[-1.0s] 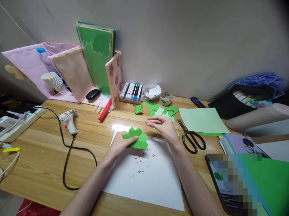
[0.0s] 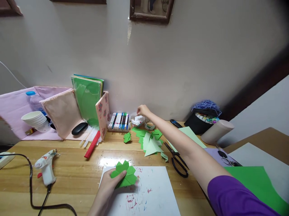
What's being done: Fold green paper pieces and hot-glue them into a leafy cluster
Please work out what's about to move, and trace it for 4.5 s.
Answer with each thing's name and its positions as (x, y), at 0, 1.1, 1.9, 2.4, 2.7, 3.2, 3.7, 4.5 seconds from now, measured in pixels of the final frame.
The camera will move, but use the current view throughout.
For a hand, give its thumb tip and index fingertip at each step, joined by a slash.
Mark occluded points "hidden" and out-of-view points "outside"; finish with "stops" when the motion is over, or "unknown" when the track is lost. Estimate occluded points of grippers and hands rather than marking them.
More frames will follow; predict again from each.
large green folded paper leaf cluster: (124, 174) (119, 169) (121, 169) (120, 169) (123, 166) (122, 165) (118, 164) (119, 167)
left hand: (127, 170)/(127, 171) (118, 163)/(122, 163) (122, 169)/(122, 163) (123, 169)/(123, 166) (123, 171)/(122, 167) (119, 166)/(124, 166) (120, 165)/(121, 166) (124, 169)/(122, 175)
right hand: (136, 113)/(136, 111) (122, 156)/(124, 158) (124, 164)/(128, 165) (123, 166)/(126, 166) (124, 167)/(124, 167) (129, 173)/(123, 175) (129, 162)/(129, 156) (124, 166)/(127, 166)

